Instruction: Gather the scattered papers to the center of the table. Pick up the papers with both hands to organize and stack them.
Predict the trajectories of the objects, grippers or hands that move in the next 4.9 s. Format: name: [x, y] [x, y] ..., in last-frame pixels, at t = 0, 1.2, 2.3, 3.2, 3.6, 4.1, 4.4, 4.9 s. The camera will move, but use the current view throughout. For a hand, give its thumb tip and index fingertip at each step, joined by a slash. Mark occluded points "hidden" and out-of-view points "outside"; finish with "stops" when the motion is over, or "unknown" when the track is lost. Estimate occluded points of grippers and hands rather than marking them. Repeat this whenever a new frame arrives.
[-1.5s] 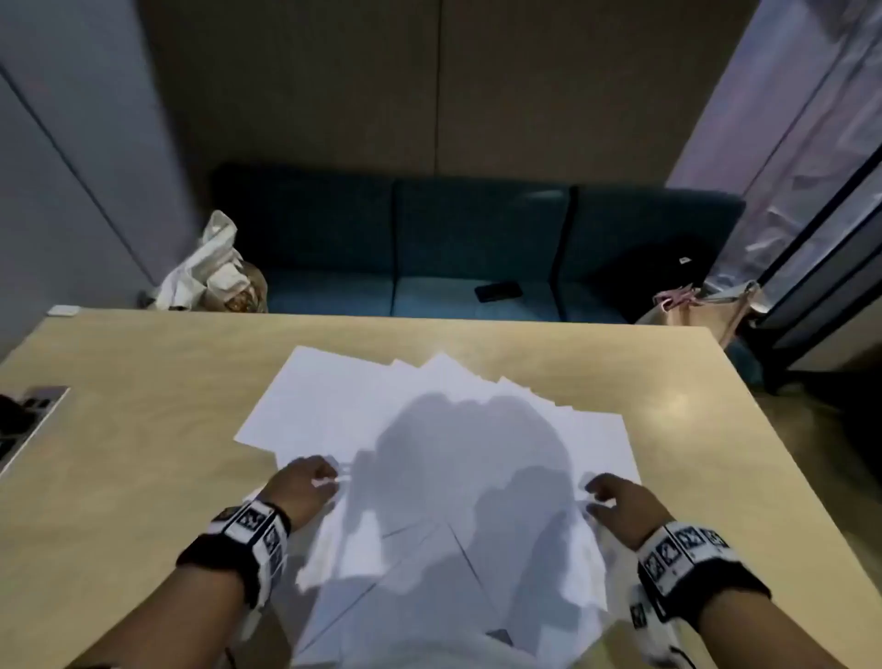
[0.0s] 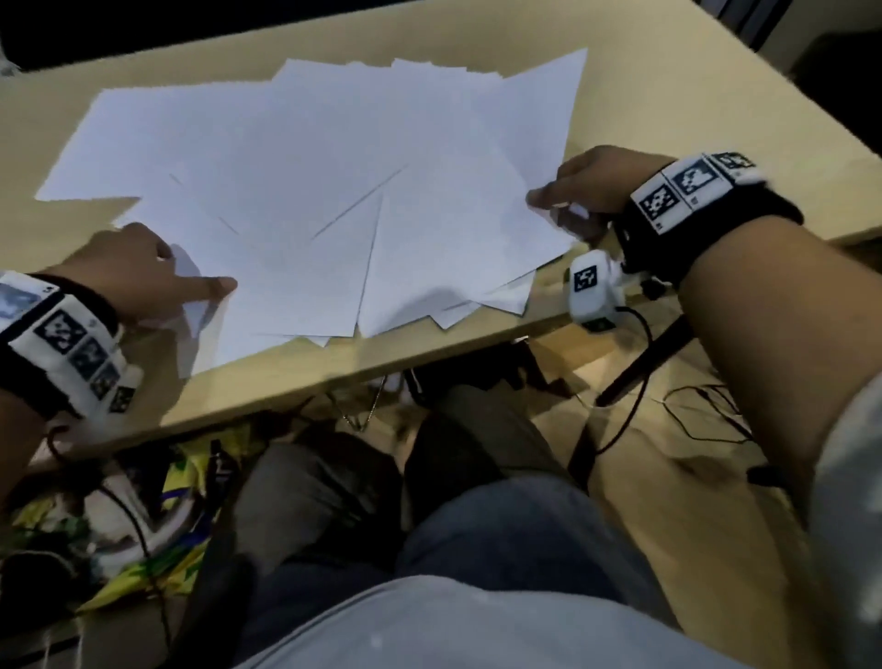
stack of white paper sheets: [372, 200] [347, 243] [276, 177] [315, 269] [334, 258] [344, 241] [353, 260] [356, 257]
left hand: [240, 284]/[159, 307] [258, 303]/[239, 296] [145, 196]/[100, 228] [156, 200]/[157, 185] [244, 229]/[200, 274] [176, 198]/[162, 222] [211, 210]/[199, 214] [232, 184]/[205, 188]
right hand: [527, 198]/[563, 216] [466, 244]/[475, 235] [423, 170]/[433, 172] [420, 240]/[450, 227] [443, 234]/[428, 208] [439, 215]/[436, 183] [440, 222]/[436, 187] [440, 225]/[432, 191]

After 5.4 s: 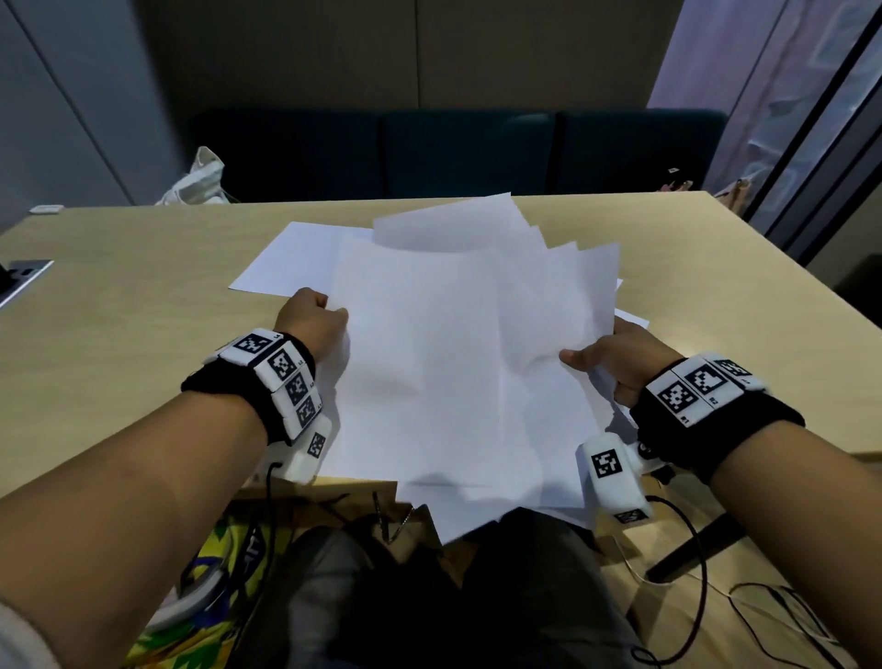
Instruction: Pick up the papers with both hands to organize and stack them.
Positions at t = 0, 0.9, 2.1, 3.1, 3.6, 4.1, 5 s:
stack of white paper sheets: [458, 370] [459, 400] [450, 385] [456, 417] [457, 416] [471, 427] [487, 331]
left hand: [345, 315]/[343, 323] [391, 364]/[352, 333] [349, 372]/[338, 350] [390, 351]/[357, 362] [379, 346]/[342, 346] [403, 378]/[373, 371] [390, 290]/[350, 282]
right hand: [566, 358]/[564, 335] [543, 370]/[546, 371] [599, 353]/[592, 361] [555, 383]/[547, 368] [560, 399]/[549, 379] [572, 333]/[563, 368] [567, 306]/[556, 319]

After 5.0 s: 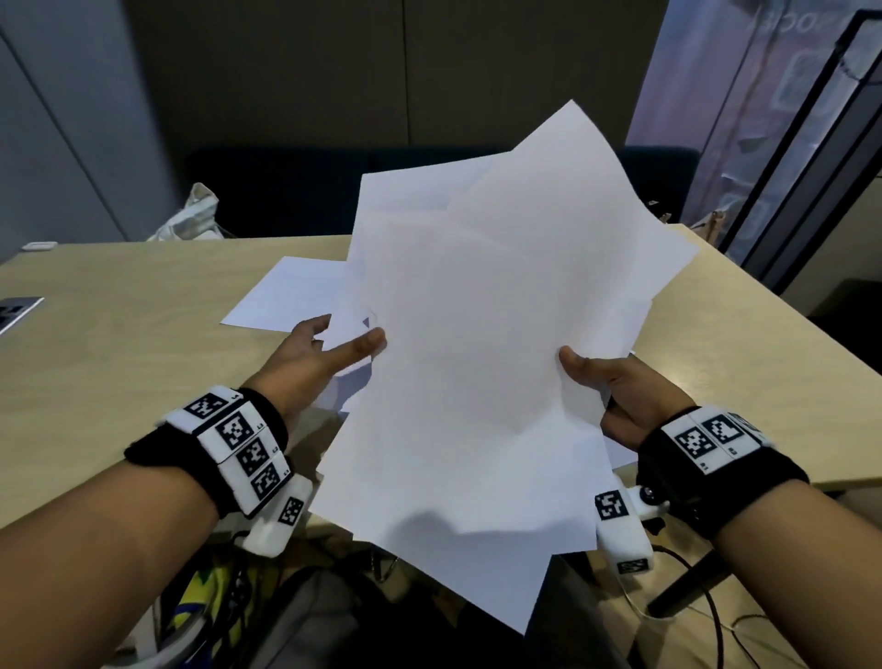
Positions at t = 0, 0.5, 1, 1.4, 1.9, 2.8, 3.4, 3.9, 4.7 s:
stack of white paper sheets: [475, 366] [477, 407] [466, 449] [434, 462] [448, 454] [389, 412] [398, 426] [408, 425] [385, 423]
left hand: [380, 328]/[341, 318] [372, 366]/[370, 384] [400, 437]/[393, 381] [372, 431]/[369, 398] [356, 443]/[359, 430] [295, 409]/[282, 375] [291, 428]/[280, 404] [307, 411]/[278, 405] [308, 421]/[287, 386]
right hand: [552, 341]/[543, 352] [560, 351]/[545, 351] [579, 325]/[573, 341] [660, 161]/[669, 142] [566, 361]/[572, 356] [565, 377]/[620, 378] [565, 369]/[605, 371] [535, 432]/[557, 414] [630, 220]/[631, 191]

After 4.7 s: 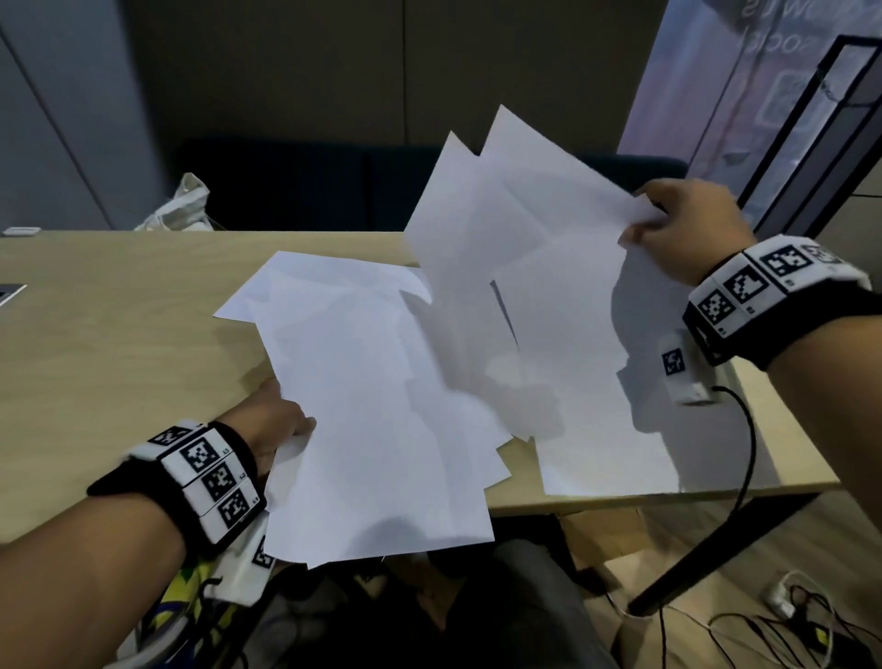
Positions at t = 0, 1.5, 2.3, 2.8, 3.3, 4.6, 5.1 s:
stack of white paper sheets: [383, 421] [386, 419] [392, 425] [390, 416] [391, 419] [388, 423] [409, 404]
left hand: [304, 417]/[282, 381] [303, 409]/[271, 339] [333, 389]/[306, 390] [319, 403]/[302, 396] [320, 423]/[290, 383] [321, 417]/[265, 348] [311, 346]/[352, 387]
right hand: [629, 227]/[630, 200] [494, 316]/[496, 316] [483, 338]/[484, 331] [479, 421]/[468, 402] [568, 342]/[562, 310] [588, 188]/[587, 162] [489, 357]/[506, 330]

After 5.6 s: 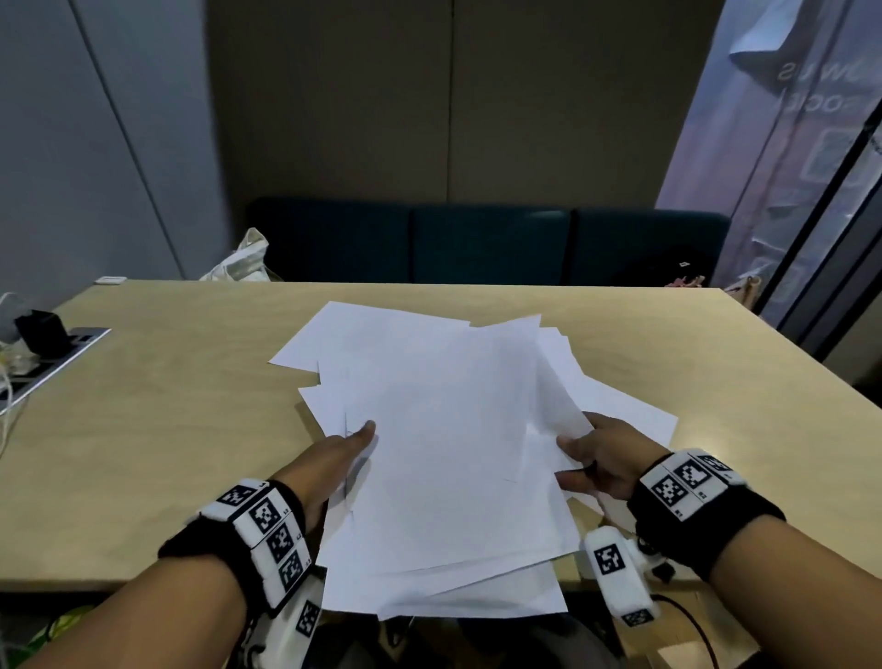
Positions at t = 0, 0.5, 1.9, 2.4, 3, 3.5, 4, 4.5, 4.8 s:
stack of white paper sheets: [452, 472] [446, 477] [438, 474] [439, 469] [441, 489] [426, 491] stops
left hand: [380, 419]/[368, 452] [359, 448]/[346, 462] [367, 493]/[388, 458] [352, 495]/[378, 442] [348, 432]/[342, 453] [348, 474]/[330, 464] stops
right hand: [562, 450]/[552, 433] [625, 364]/[616, 354] [509, 358]/[511, 352] [503, 358]/[539, 352] [491, 401]/[506, 379] [533, 383]/[565, 366] [547, 410]/[573, 392] [545, 403]/[545, 397] [540, 383]/[561, 369]

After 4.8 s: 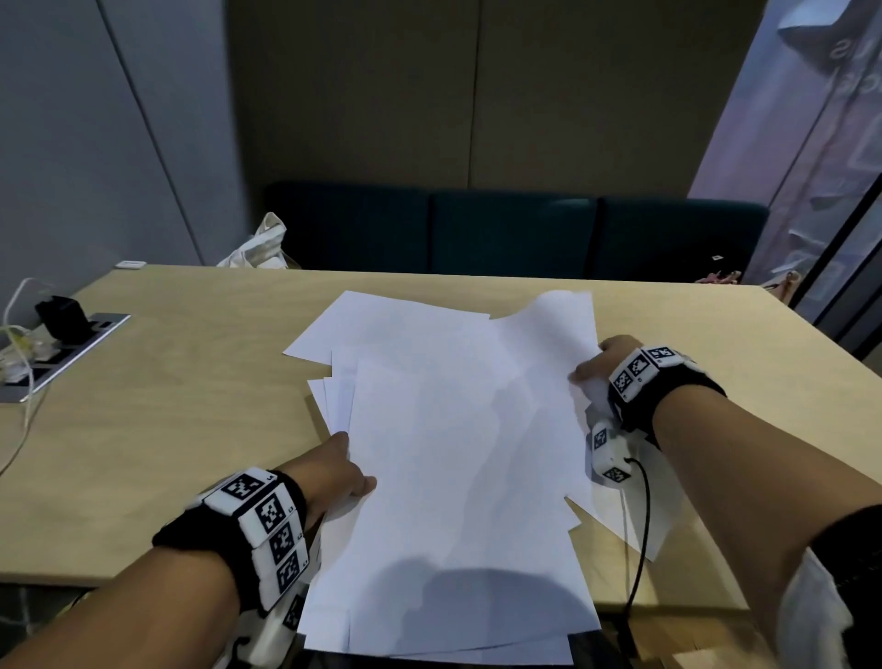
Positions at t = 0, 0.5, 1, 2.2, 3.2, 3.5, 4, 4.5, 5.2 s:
stack of white paper sheets: [449, 494] [448, 497] [463, 470] [414, 469] [390, 458] [452, 522] [512, 567] [511, 562] [408, 403]
left hand: [369, 478]/[350, 469] [366, 478]/[344, 472] [362, 438]/[370, 454] [359, 469]/[337, 406] [307, 470]/[295, 416] [367, 534]/[360, 471] [452, 564]/[412, 517] [449, 586]/[436, 479] [355, 411]/[360, 373]
right hand: [570, 386]/[591, 372] [677, 246]/[669, 239] [571, 342]/[568, 341] [516, 391]/[520, 384] [540, 486]/[530, 416] [575, 488]/[556, 445] [595, 482]/[579, 401] [590, 488]/[596, 411] [603, 601]/[599, 538]

